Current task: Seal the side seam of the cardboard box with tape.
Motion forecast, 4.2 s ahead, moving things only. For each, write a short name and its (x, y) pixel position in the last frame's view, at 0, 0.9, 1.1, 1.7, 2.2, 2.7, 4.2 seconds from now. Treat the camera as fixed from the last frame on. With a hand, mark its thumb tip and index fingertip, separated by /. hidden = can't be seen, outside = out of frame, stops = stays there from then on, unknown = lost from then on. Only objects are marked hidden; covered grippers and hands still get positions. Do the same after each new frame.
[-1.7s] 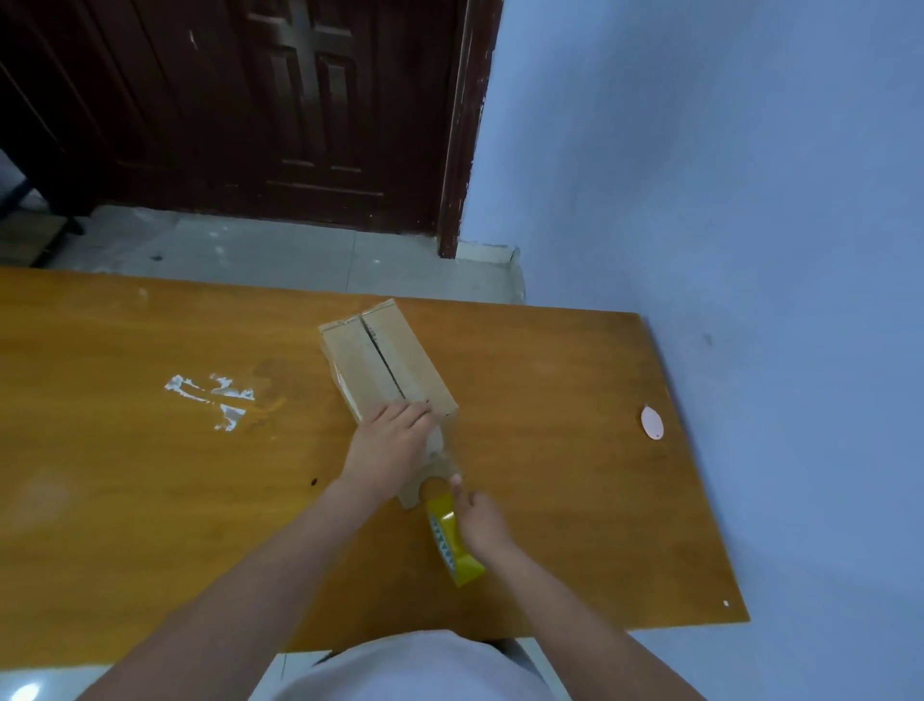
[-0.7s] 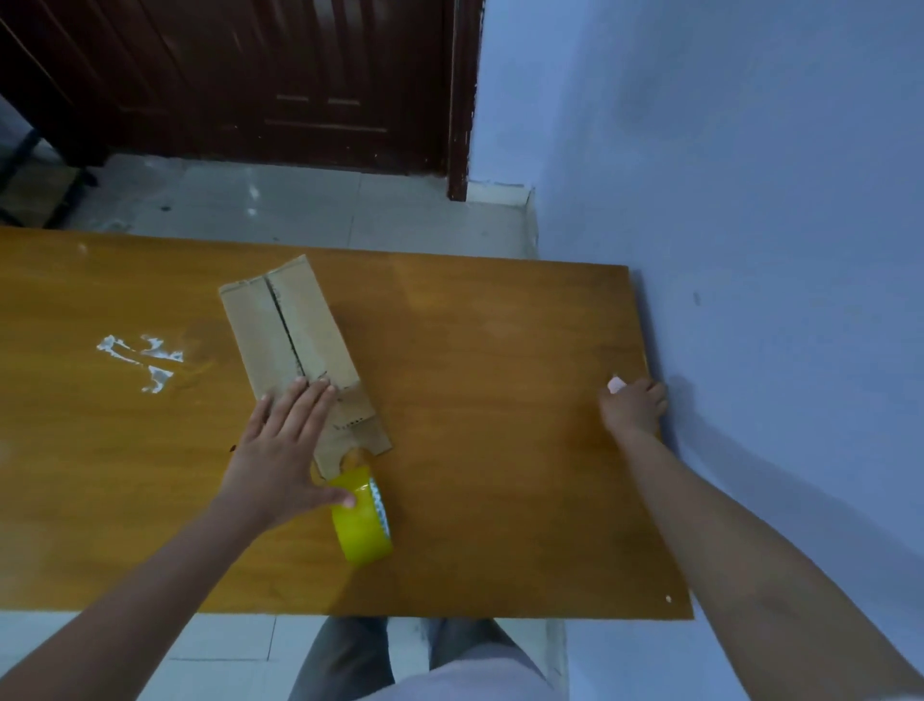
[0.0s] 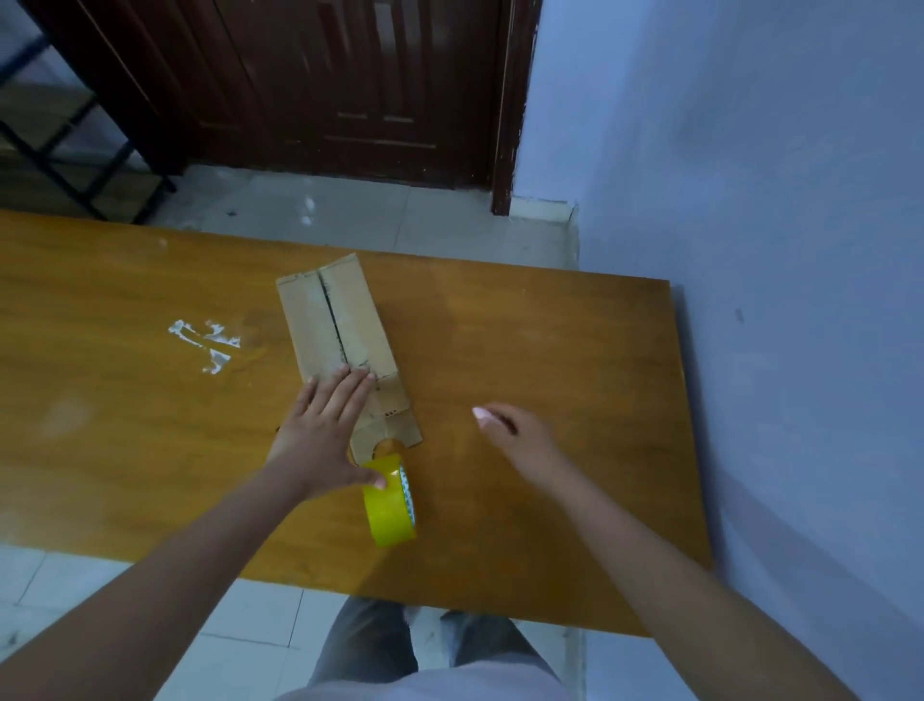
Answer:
yellow tape roll: (388, 500) (373, 504) (372, 505) (369, 506) (368, 507) (368, 505) (387, 504)
small pink oval cutter: (488, 419) (380, 419) (375, 420) (367, 424) (370, 423) (454, 457) (461, 477)
left hand: (395, 480)/(368, 367) (394, 476)/(352, 364) (394, 475)/(350, 363) (390, 476)/(348, 364) (391, 474)/(347, 364) (391, 477)/(347, 363) (331, 427)/(376, 392)
right hand: (475, 419)/(469, 422) (379, 426)/(387, 410) (373, 424)/(383, 413) (366, 427)/(379, 422) (371, 426)/(387, 417) (456, 457)/(474, 443) (380, 453)/(379, 448)

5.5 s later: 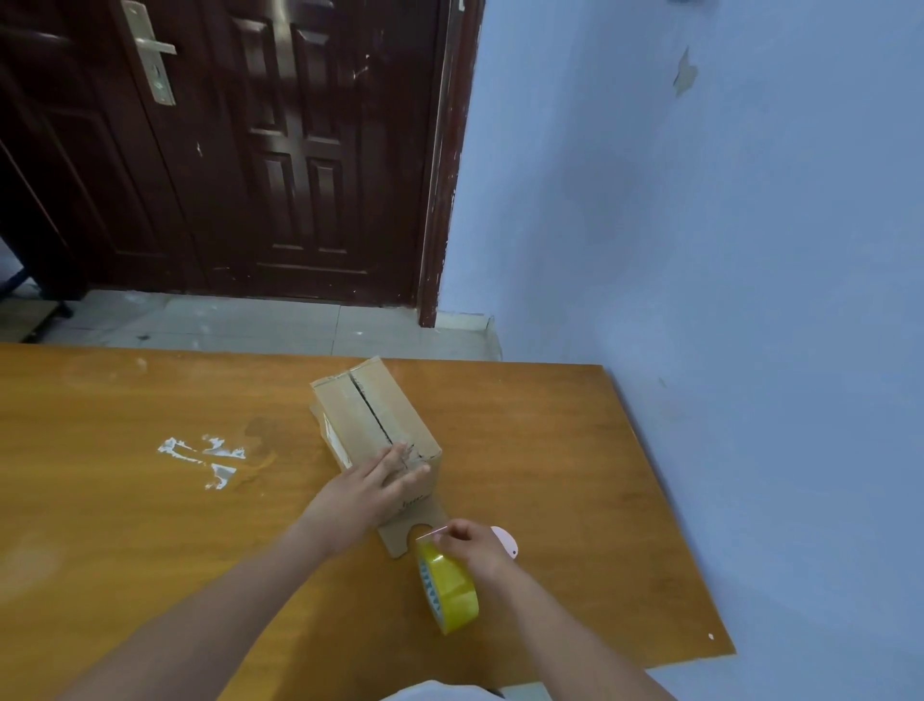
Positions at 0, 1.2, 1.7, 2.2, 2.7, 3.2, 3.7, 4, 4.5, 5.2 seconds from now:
brown cardboard box: (375, 425) (366, 500) stops
yellow tape roll: (448, 587) (504, 536) (531, 511) (561, 426) (542, 431) (497, 423) (489, 439) (476, 446) (484, 476) (485, 477)
left hand: (376, 503)/(423, 459) (524, 484)/(499, 452) (531, 423)/(519, 445) (512, 347)/(516, 361) (511, 375)/(499, 375) (478, 365)/(470, 365) (477, 387)/(471, 394) (472, 373)/(467, 387) (478, 383)/(472, 395) (470, 382)/(468, 393)
right hand: (434, 539)/(430, 541) (516, 471)/(503, 486) (540, 440)/(527, 445) (584, 424)/(571, 421) (544, 421)/(546, 420) (490, 404)/(493, 409) (485, 396)/(489, 419) (460, 401)/(481, 432) (484, 420)/(503, 450) (480, 421)/(483, 454)

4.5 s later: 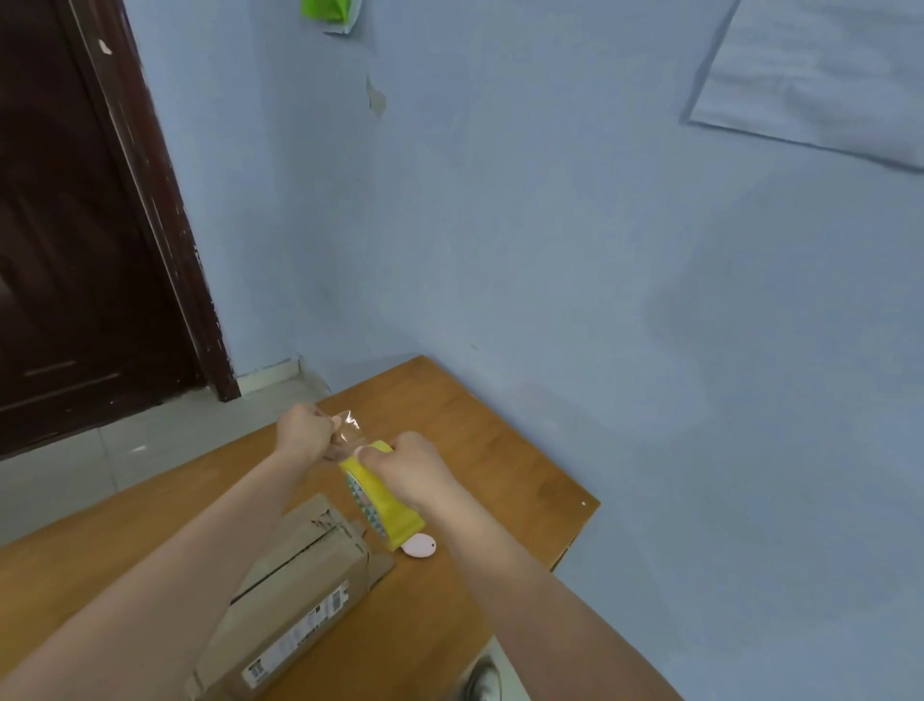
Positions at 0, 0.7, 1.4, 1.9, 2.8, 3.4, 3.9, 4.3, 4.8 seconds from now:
yellow tape roll: (381, 494) (382, 495) (384, 529) (381, 543) (404, 566) (392, 554) (398, 565) (395, 573) (401, 591)
left hand: (333, 420)/(333, 434) (324, 424)/(326, 434) (323, 461)/(319, 477) (321, 479)/(322, 488) (318, 479)/(321, 489) (306, 471)/(308, 482) (308, 481)/(310, 487) stops
right hand: (359, 446)/(389, 460) (356, 449)/(373, 474) (357, 509)/(370, 509) (344, 521)/(359, 526) (350, 525)/(394, 508) (351, 531)/(369, 542) (373, 553)/(408, 559) (369, 538)/(385, 559) (378, 552)/(392, 569)

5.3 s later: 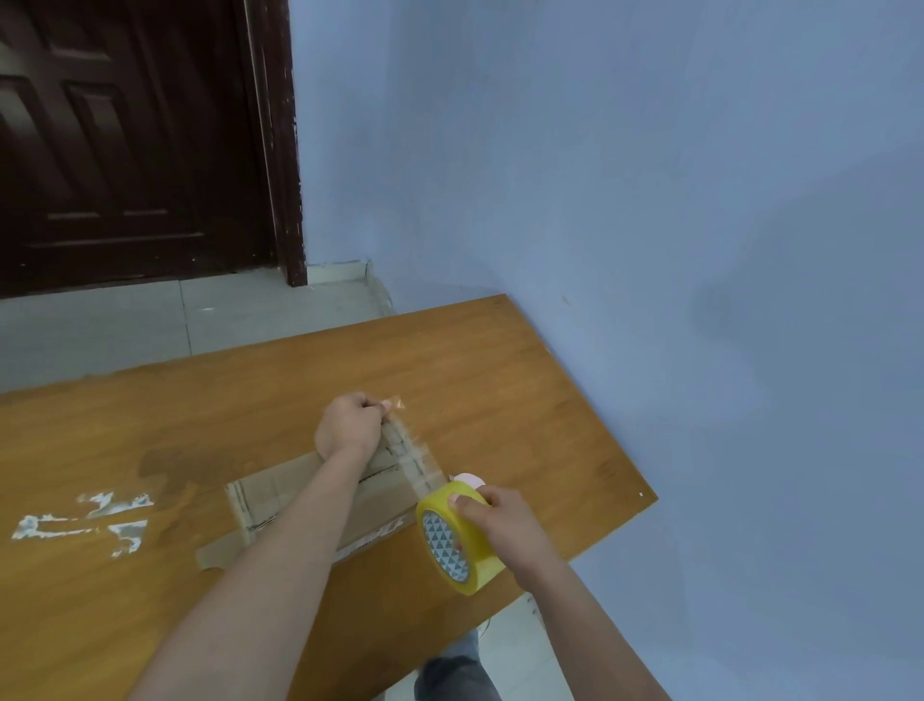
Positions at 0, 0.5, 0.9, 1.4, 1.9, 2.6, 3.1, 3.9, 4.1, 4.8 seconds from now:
brown cardboard box: (329, 496) (329, 496) (329, 496) (329, 496) (330, 489) (331, 500) (308, 476) stops
yellow tape roll: (461, 538) (461, 540) (459, 542) (457, 541) (453, 537) (450, 543) (417, 521) (407, 540) (406, 545) (414, 548)
left hand: (383, 400)/(385, 417) (386, 395)/(385, 416) (385, 395)/(384, 416) (383, 395)/(382, 410) (374, 408)/(376, 420) (363, 417)/(366, 433) (377, 416)/(379, 380) (386, 453)/(383, 410) stops
right hand: (451, 495)/(459, 515) (449, 502)/(454, 516) (446, 500)/(457, 502) (443, 498)/(454, 502) (438, 498)/(450, 501) (437, 503)/(444, 506) (407, 493)/(408, 504) (397, 487)/(408, 526) (393, 486)/(407, 515) (412, 521)/(428, 543)

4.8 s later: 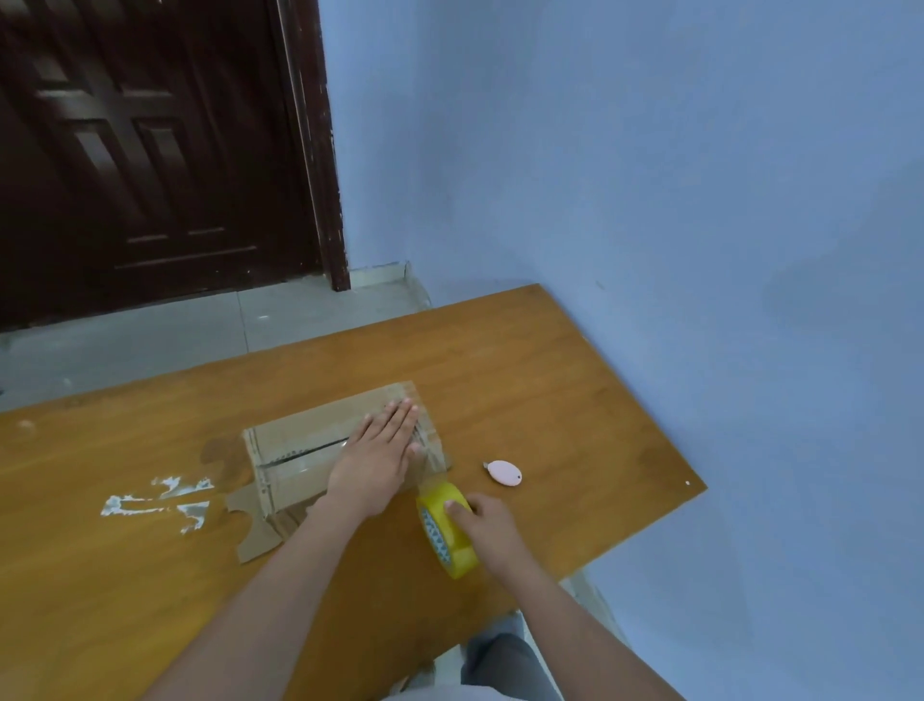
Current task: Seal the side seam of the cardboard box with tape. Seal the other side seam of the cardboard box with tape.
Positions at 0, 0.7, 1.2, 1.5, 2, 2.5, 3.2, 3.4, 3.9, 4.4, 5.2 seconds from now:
yellow tape roll: (448, 529) (448, 552) (456, 547) (457, 543) (457, 545) (458, 545) (459, 545) (459, 555) (454, 554) (454, 553) (492, 505)
small pink oval cutter: (504, 471) (504, 471) (503, 470) (502, 471) (464, 486) (461, 479) (509, 492) stops
left hand: (414, 439)/(412, 400) (433, 479)/(421, 443) (459, 521)/(415, 429) (459, 520)/(415, 428) (458, 524)/(413, 432) (457, 523)/(414, 433) (460, 518)/(413, 432) (457, 518)/(413, 430) (431, 455)/(419, 431) (421, 466)/(410, 446) (501, 435)/(479, 415)
right hand: (445, 504)/(460, 524) (454, 495)/(446, 521) (499, 478)/(515, 464) (507, 476)/(510, 463) (457, 498)/(455, 475) (451, 486)/(452, 464) (460, 490)/(468, 465) (432, 504)/(430, 497) (433, 500)/(432, 501) (442, 510)/(441, 511) (491, 447)/(501, 467)

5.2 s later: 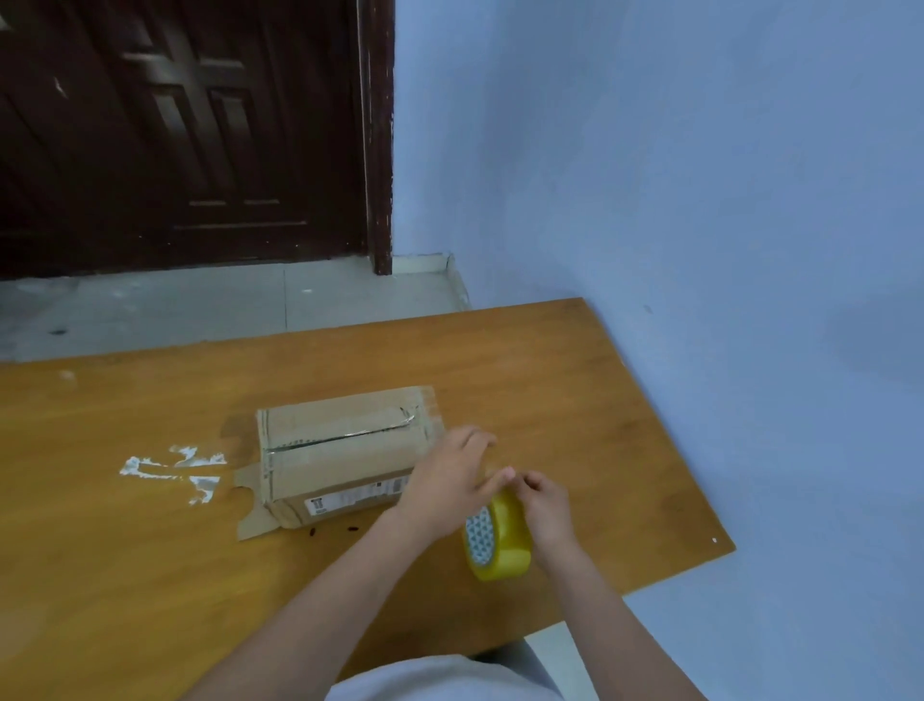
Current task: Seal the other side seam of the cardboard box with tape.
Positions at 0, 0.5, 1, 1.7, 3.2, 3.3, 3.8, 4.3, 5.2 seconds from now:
yellow tape roll: (495, 535) (552, 472) (558, 484) (556, 489) (558, 470) stops
left hand: (515, 465)/(496, 437) (522, 404)/(522, 427) (512, 406)/(512, 419) (513, 416)/(508, 413) (499, 409)/(488, 395) (505, 405)/(489, 395) (518, 372)/(518, 363) (385, 383)/(382, 373) (388, 416)/(377, 387)
right hand: (504, 471)/(511, 495) (561, 421)/(555, 415) (541, 428)/(548, 446) (534, 433)/(538, 448) (558, 430)/(567, 455) (563, 431)/(564, 452) (594, 445)/(602, 441) (460, 411)/(453, 397) (430, 402)/(420, 395)

